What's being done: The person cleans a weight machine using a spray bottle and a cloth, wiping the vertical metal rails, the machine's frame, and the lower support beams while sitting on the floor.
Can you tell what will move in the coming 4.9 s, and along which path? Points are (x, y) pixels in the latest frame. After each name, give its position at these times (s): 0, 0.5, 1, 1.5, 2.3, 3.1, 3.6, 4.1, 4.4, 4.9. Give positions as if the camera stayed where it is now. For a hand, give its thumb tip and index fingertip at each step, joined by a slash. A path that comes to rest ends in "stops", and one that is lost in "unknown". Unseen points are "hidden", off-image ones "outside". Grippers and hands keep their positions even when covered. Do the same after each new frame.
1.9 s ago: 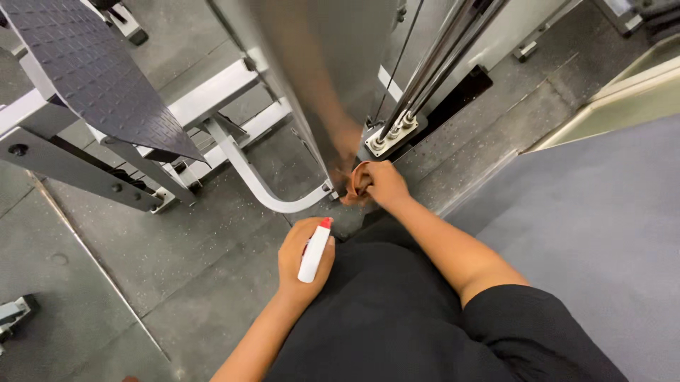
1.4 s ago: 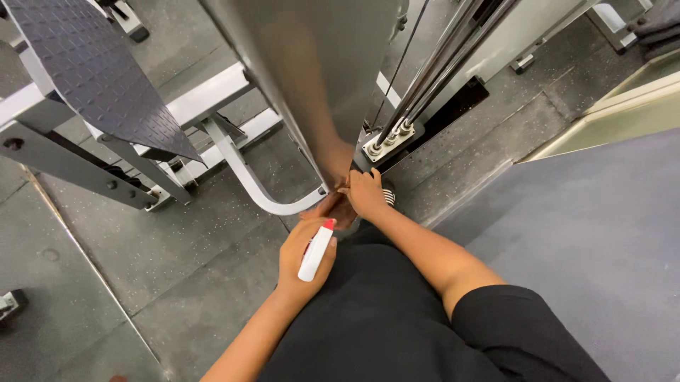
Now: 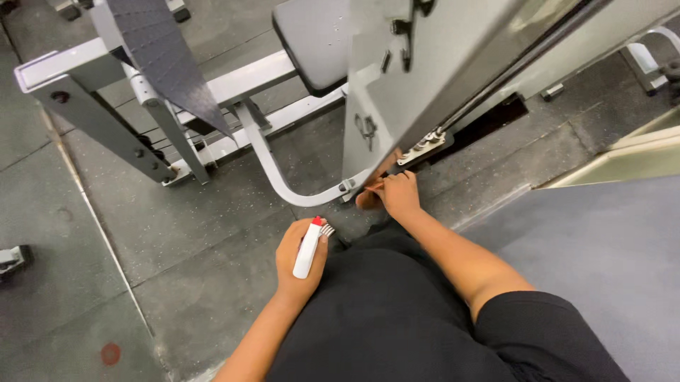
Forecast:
spray bottle with white and red trigger head: (308, 250) (284, 269) (328, 233) (333, 199) (184, 202) (189, 174) (188, 174) (167, 178) (178, 193) (222, 255)
orange cloth: (370, 195) (386, 191) (405, 177) (465, 177) (347, 169) (360, 170) (347, 147) (370, 129) (355, 145) (353, 120)
left hand: (322, 236)/(322, 226) (297, 253)/(299, 239) (342, 220)/(346, 207) (348, 188)/(347, 187) (203, 202)/(211, 197) (210, 175)/(216, 168) (207, 171)/(214, 165) (183, 174)/(194, 166) (195, 189)/(205, 183) (236, 245)/(244, 237)
right hand: (379, 192)/(384, 186) (403, 184)/(392, 187) (428, 159)/(411, 154) (503, 168)/(461, 148) (349, 177)/(346, 163) (362, 188)/(354, 165) (335, 157)/(334, 145) (365, 147)/(363, 112) (353, 167)/(344, 147) (365, 152)/(353, 124)

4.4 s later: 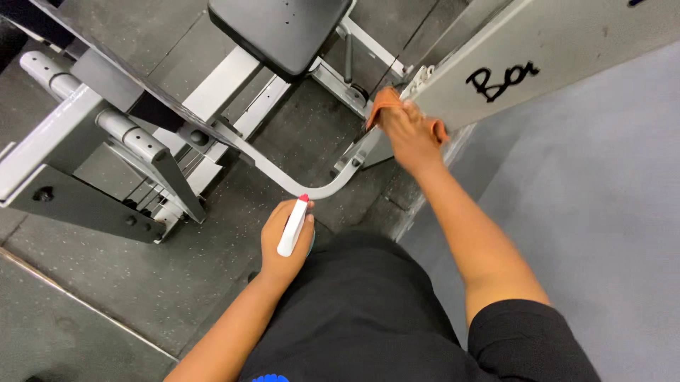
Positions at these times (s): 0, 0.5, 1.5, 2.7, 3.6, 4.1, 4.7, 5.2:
spray bottle with white and red trigger head: (293, 228) (358, 266) (348, 263) (416, 157) (450, 168) (505, 165) (504, 167) (482, 171)
orange cloth: (397, 112) (409, 86) (391, 121) (416, 134) (397, 136) (405, 135) (433, 93) (425, 100)
left hand: (309, 216)/(313, 206) (367, 250)/(367, 240) (360, 250)/(361, 237) (424, 146)/(394, 104) (388, 152)/(390, 155) (431, 156)/(433, 146) (436, 108)/(417, 77) (436, 113)/(415, 78)
right hand: (404, 134)/(387, 118) (429, 113)/(411, 90) (414, 142)/(398, 121) (416, 160)/(404, 123) (434, 157)/(445, 141) (485, 154)/(503, 145) (488, 156)/(495, 152) (463, 166)/(468, 148)

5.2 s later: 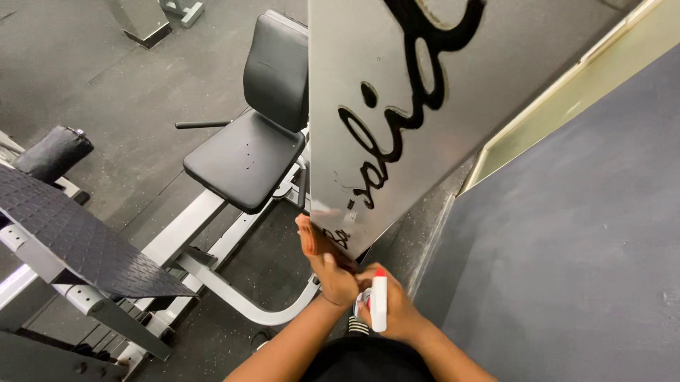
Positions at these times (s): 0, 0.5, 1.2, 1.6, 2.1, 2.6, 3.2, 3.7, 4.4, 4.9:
spray bottle with white and red trigger head: (376, 301) (366, 319) (370, 298) (364, 292) (382, 296) (392, 295) (379, 308) (380, 309) (372, 309) (352, 309)
orange cloth: (313, 242) (311, 254) (307, 242) (308, 232) (304, 235) (310, 249) (319, 267) (297, 245) (301, 246) (275, 303)
left hand: (322, 253)/(304, 224) (306, 253)/(307, 240) (309, 247)/(311, 239) (310, 239)/(314, 219) (309, 247)/(319, 225) (306, 249)/(305, 238) (313, 255)/(329, 257) (316, 248)/(310, 232) (317, 253)/(307, 235) (264, 304)/(267, 301)
right hand: (360, 298)/(360, 280) (352, 327)/(340, 295) (356, 306)/(349, 274) (353, 304)/(353, 291) (369, 303)/(370, 297) (380, 304)/(378, 291) (369, 319)/(362, 294) (366, 316)/(365, 306) (360, 317)/(359, 304) (344, 322)/(333, 301)

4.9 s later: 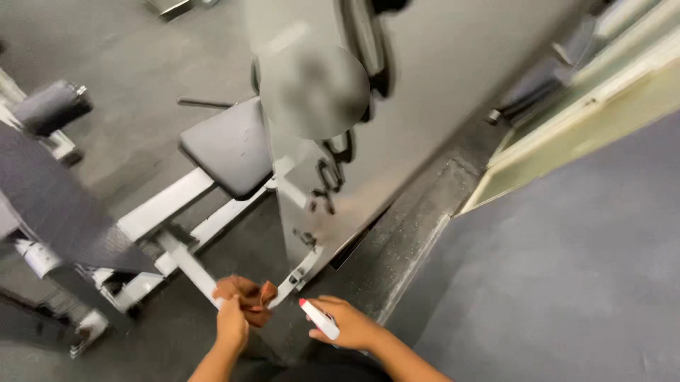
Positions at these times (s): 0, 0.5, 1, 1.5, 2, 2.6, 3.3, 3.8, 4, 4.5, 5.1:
spray bottle with white and red trigger head: (320, 319) (258, 347) (238, 374) (226, 360) (250, 367) (253, 346) (258, 332) (225, 331) stops
orange cloth: (246, 296) (247, 314) (217, 352) (238, 336) (275, 343) (292, 337) (311, 312) (271, 300) (256, 305) stops
left hand: (235, 295)/(239, 292) (240, 338)/(253, 333) outside/(235, 345) (239, 363)/(247, 329) (257, 361)/(261, 349) (259, 336)/(261, 328) (267, 322)/(269, 319) (226, 318)/(228, 311) (228, 320)/(230, 314) stops
right hand: (308, 332)/(302, 307) (244, 362)/(241, 333) outside/(243, 351) (247, 373)/(247, 334) (286, 348)/(285, 341) (265, 341)/(264, 334) (286, 314)/(288, 304) (256, 307)/(262, 293) (240, 317)/(243, 297) (251, 308)/(257, 300) (257, 306)/(258, 298)

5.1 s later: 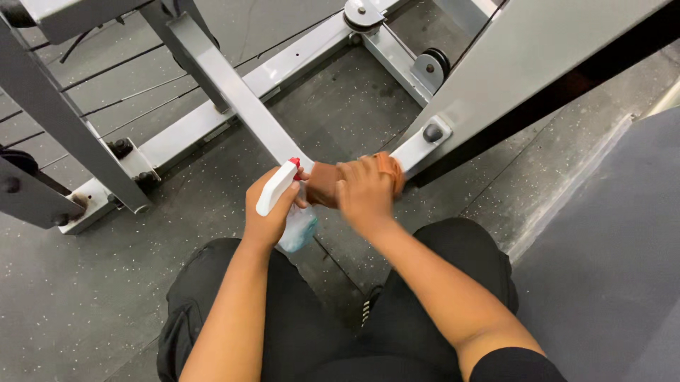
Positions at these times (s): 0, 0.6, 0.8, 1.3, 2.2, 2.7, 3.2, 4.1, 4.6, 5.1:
spray bottle with white and red trigger head: (289, 208) (287, 211) (288, 210) (284, 213) (229, 293) (251, 284) (291, 312) (263, 293) (280, 264) (303, 267)
orange cloth: (351, 180) (353, 179) (341, 174) (345, 179) (349, 167) (347, 179) (352, 191) (335, 176) (361, 189) (355, 185)
left hand: (296, 183)/(302, 174) (294, 185)/(299, 174) (296, 186)/(302, 175) (298, 187)/(301, 177) (216, 265)/(221, 246) (246, 264)/(248, 245) (298, 281)/(301, 279) (254, 281)/(251, 265) (280, 246)/(278, 235) (305, 249)/(305, 229)
right hand: (344, 179)/(346, 166) (344, 177)/(354, 168) (328, 190)/(336, 166) (327, 186)/(334, 171) (337, 152)/(360, 147) (340, 172)/(356, 163) (340, 181)/(355, 168) (333, 180)/(359, 169) (367, 191)/(360, 168) (329, 189)/(338, 171)

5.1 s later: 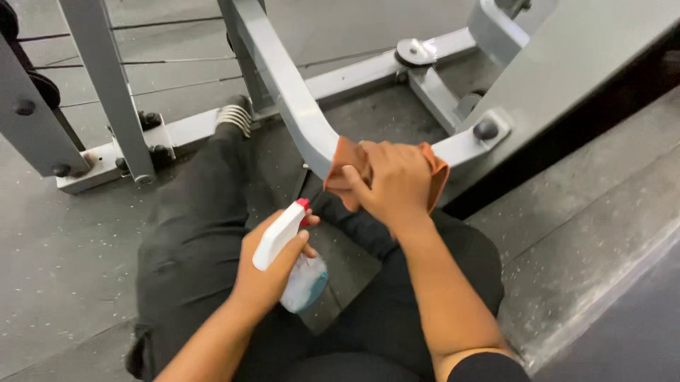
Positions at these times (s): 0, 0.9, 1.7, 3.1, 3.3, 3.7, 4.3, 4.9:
spray bottle with white and red trigger head: (294, 261) (332, 224) (320, 228) (328, 221) (328, 217) (323, 228) (292, 205) (283, 219)
orange cloth: (380, 174) (426, 180) (434, 171) (436, 171) (397, 173) (430, 166) (430, 173) (390, 168)
left hand: (303, 237)/(309, 215) (339, 206)/(350, 190) (311, 196)/(326, 184) (356, 188)/(360, 185) (349, 189)/(354, 187) (344, 202)/(350, 194) (307, 184)/(315, 177) (289, 199)/(299, 192)
right hand: (348, 171)/(363, 155) (433, 162)/(419, 152) (424, 176)/(424, 149) (413, 161)/(404, 154) (345, 160)/(357, 162) (390, 151)/(403, 161) (415, 159)/(418, 160) (348, 154)/(359, 162)

